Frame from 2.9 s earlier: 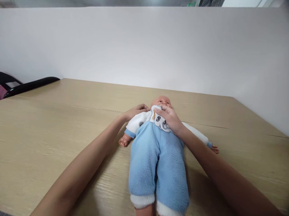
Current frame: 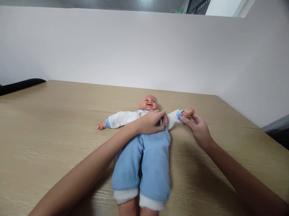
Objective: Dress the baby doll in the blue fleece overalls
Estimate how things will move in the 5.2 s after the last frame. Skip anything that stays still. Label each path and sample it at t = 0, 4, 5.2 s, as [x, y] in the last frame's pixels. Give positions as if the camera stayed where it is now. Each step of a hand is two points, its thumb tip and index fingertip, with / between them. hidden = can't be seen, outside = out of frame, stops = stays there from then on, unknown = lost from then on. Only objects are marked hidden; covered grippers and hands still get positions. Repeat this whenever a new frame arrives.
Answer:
left hand: [164, 126]/[166, 124] [159, 116]/[160, 112] [169, 122]/[168, 121]
right hand: [181, 117]/[183, 114] [172, 118]/[166, 123] [167, 139]/[165, 136]

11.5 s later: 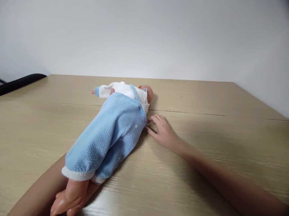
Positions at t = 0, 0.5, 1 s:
right hand: [148, 127]/[147, 125] [177, 145]/[178, 146] [181, 141]/[190, 149]

